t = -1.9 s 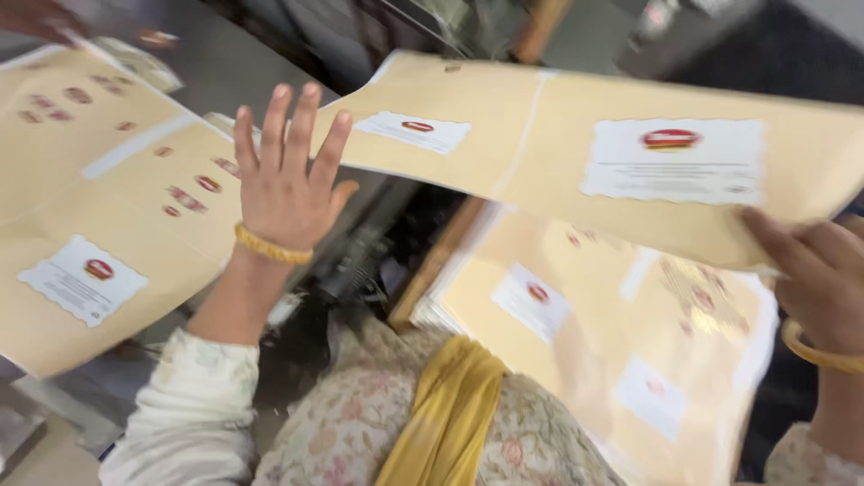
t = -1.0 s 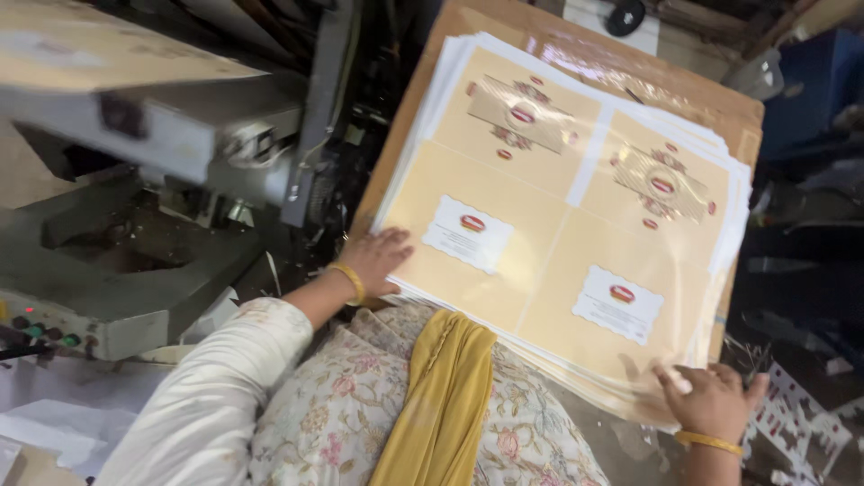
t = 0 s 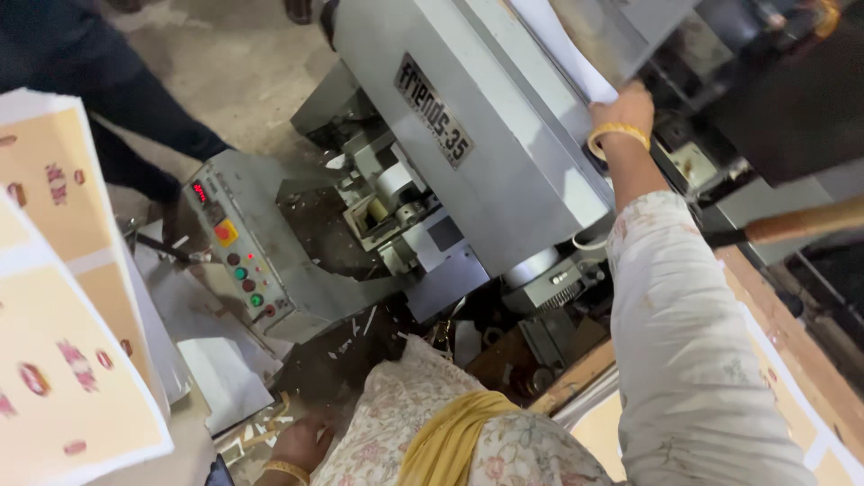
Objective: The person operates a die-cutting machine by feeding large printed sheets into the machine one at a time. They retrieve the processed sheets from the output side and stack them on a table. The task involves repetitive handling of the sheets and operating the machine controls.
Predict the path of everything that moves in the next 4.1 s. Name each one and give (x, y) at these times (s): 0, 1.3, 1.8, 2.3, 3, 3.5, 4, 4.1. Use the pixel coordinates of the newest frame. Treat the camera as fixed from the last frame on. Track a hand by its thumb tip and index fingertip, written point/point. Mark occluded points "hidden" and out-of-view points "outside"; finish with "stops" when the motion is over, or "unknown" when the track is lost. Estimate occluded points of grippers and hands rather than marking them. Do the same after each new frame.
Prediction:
cream printed sheet: (560, 47) outside (763, 468) outside stops
cream printed sheet: (47, 351) (47, 351) (47, 351) (47, 351) (516, 42) (510, 108) (712, 430) (683, 430)
left hand: (331, 427)/(330, 412) (565, 348)/(570, 348) (532, 381)/(562, 347) (413, 355)/(421, 327) (285, 417)/(287, 399) (420, 268)/(438, 231) (587, 346)/(596, 341) (565, 355)/(571, 352)
right hand: (595, 104)/(624, 92) outside outside (633, 331)/(642, 297) (542, 129)/(567, 114) (692, 264)/(668, 235) outside outside

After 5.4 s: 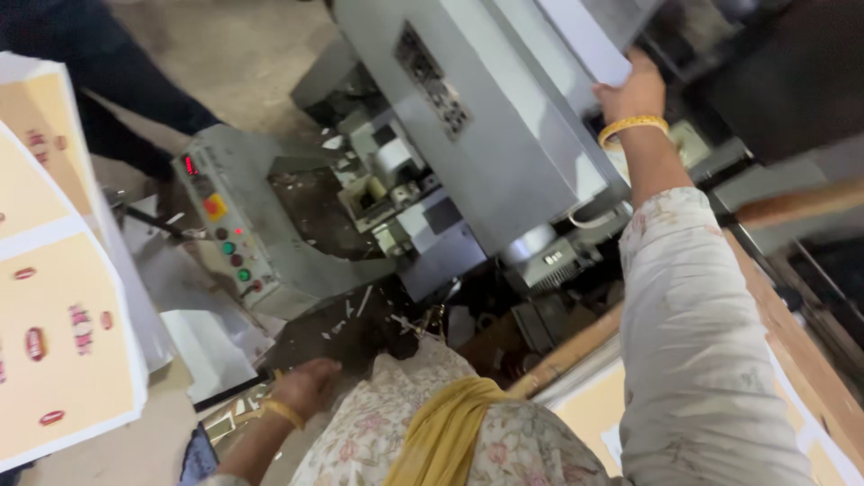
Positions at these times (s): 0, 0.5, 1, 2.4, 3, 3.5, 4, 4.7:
cream printed sheet: (587, 38) (523, 60) (705, 276) (618, 376) (618, 376) (618, 376) (618, 376) hidden
cream printed sheet: (47, 311) (47, 311) (47, 311) (47, 311) (528, 8) (557, 78) outside (778, 435)
left hand: (335, 384)/(339, 367) (352, 348)/(356, 337) (587, 237)/(610, 196) (431, 341)/(436, 323) (332, 395)/(334, 385) (454, 269)/(472, 238) (606, 267)/(620, 264) (525, 338)/(548, 322)
right hand: (593, 88)/(625, 52) (577, 99)/(595, 91) outside (626, 276)/(632, 237) (578, 106)/(609, 95) (683, 180)/(690, 171) unknown

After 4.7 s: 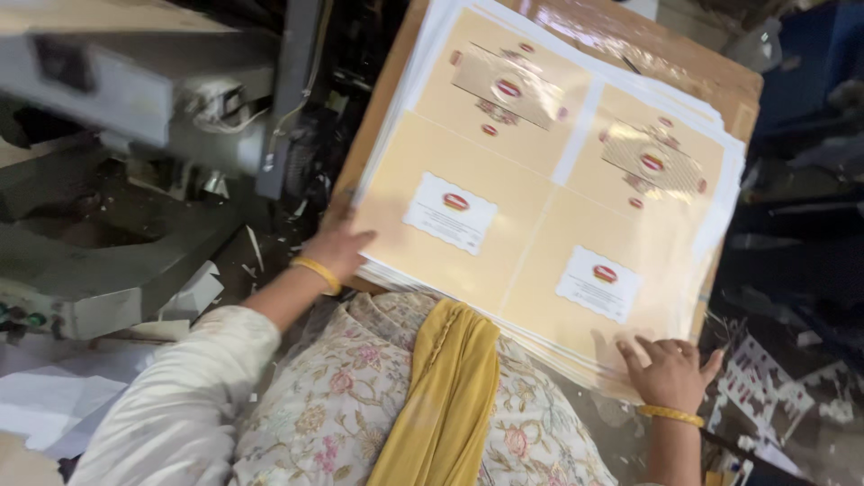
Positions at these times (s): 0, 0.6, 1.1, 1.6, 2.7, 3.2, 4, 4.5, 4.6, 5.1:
cream printed sheet: (553, 189) (470, 258) (470, 258) (470, 258) hidden hidden hidden hidden hidden hidden
cream printed sheet: (95, 14) (95, 14) outside (13, 69) (506, 194) (473, 245) stops
cream printed sheet: hidden hidden outside outside outside outside outside outside (229, 22) (505, 128)
left hand: (363, 263)/(375, 232) (221, 354)/(215, 333) (235, 424)/(235, 413) (150, 288)/(118, 253) (327, 270)/(336, 233) (286, 292)/(288, 262) (219, 358)/(219, 345) (92, 169)/(41, 117) (45, 102)/outside (345, 189)/(358, 180)
right hand: (623, 343)/(635, 336) (251, 148)/(206, 105) (182, 31)/outside (240, 50)/(223, 36) (598, 378)/(609, 360) (383, 208)/(383, 184) outside (326, 23)/(309, 6) (489, 86)/(442, 60) (656, 315)/(643, 283)

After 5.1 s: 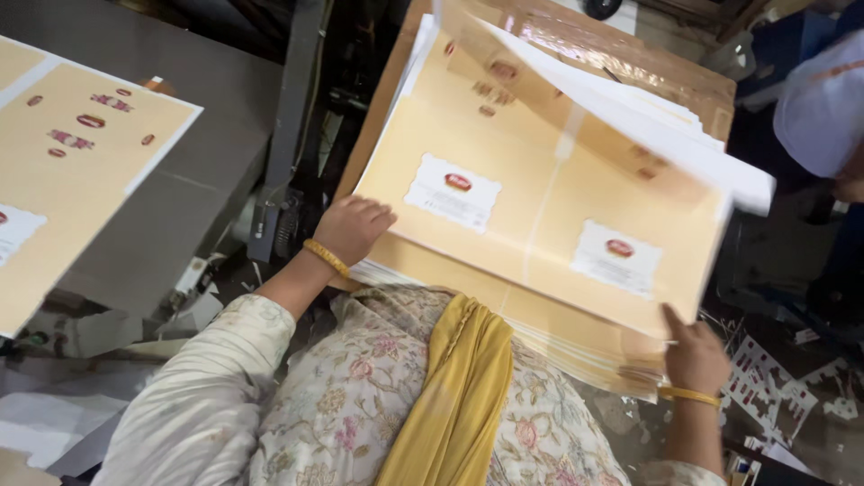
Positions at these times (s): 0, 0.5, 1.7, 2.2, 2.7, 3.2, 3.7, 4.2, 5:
cream printed sheet: (553, 175) (552, 199) (406, 220) (406, 220) (406, 220) (406, 220) hidden hidden hidden
cream printed sheet: (54, 162) (54, 162) outside (160, 62) (584, 157) (580, 206) (535, 229) (386, 203) (386, 203)
left hand: (378, 226)/(390, 217) (378, 276)/(392, 248) (236, 354)/(234, 344) (120, 154)/(61, 112) (337, 229)/(337, 221) (448, 242)/(462, 196) (414, 301)/(417, 286) (282, 332)/(282, 322) (153, 423)/(148, 416)
right hand: (681, 343)/(667, 311) (652, 354)/(647, 313) (214, 8)/outside (451, 78)/(413, 64) (661, 346)/(652, 321) (579, 376)/(565, 359) (631, 357)/(622, 322) outside (315, 9)/outside

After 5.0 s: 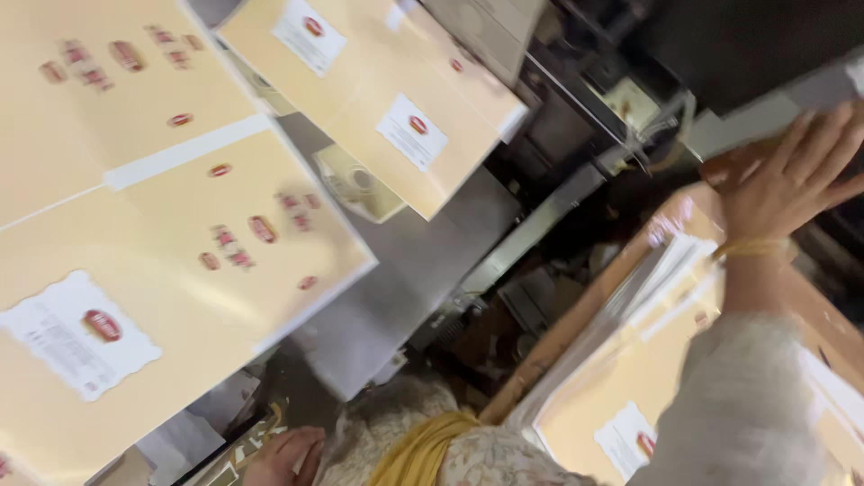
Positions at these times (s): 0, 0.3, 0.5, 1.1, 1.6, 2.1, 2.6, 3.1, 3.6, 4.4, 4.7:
cream printed sheet: (378, 81) (378, 81) (378, 81) (461, 71) (609, 299) outside (760, 484) (732, 482) (759, 476) (824, 459) (797, 452)
left hand: (319, 444)/(318, 434) (356, 386)/(357, 372) (367, 351)/(364, 329) (387, 374)/(387, 343) (436, 342)/(439, 308) (646, 389)/(655, 383) (494, 364)/(510, 340) (483, 372)/(489, 373) (485, 355)/(499, 351) (562, 378)/(568, 348) (554, 388)/(582, 341)
right hand: (714, 194)/(728, 166) (837, 159)/(849, 144) (551, 216)/(574, 183) (481, 183)/(478, 190) (628, 330)/(614, 326) outside outside outside outside outside outside

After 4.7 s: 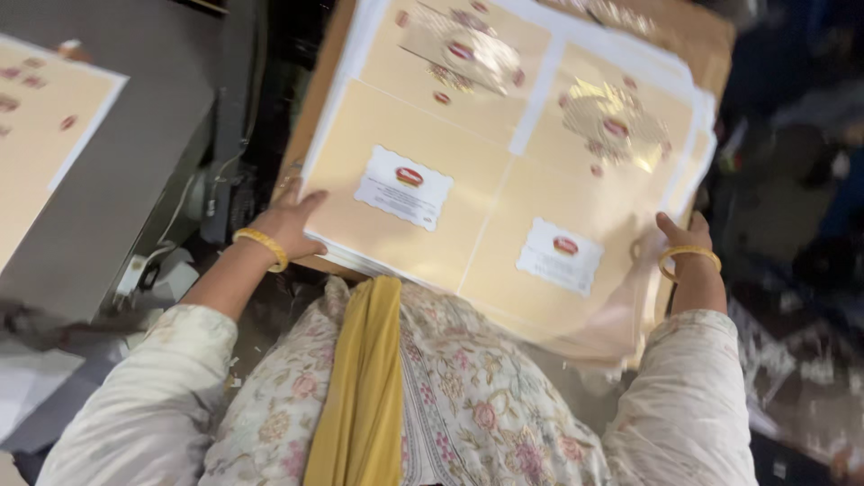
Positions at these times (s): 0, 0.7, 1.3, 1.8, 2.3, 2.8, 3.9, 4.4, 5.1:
cream printed sheet: (510, 159) (486, 183) (480, 170) (480, 170) (480, 170) (480, 170) hidden hidden hidden
cream printed sheet: (41, 135) (41, 135) (41, 135) outside outside (434, 103) (431, 156) stops
left hand: (320, 254)/(322, 193) (327, 273)/(326, 221) (181, 333)/(174, 319) (174, 341)/(169, 325) outside (262, 180)/(280, 164) (245, 327)/(261, 328) (242, 370)/(246, 363) outside
right hand: (657, 216)/(688, 213) (591, 145)/(631, 124) outside outside (239, 4)/(199, 2) (647, 303)/(629, 276) (133, 21)/outside outside outside

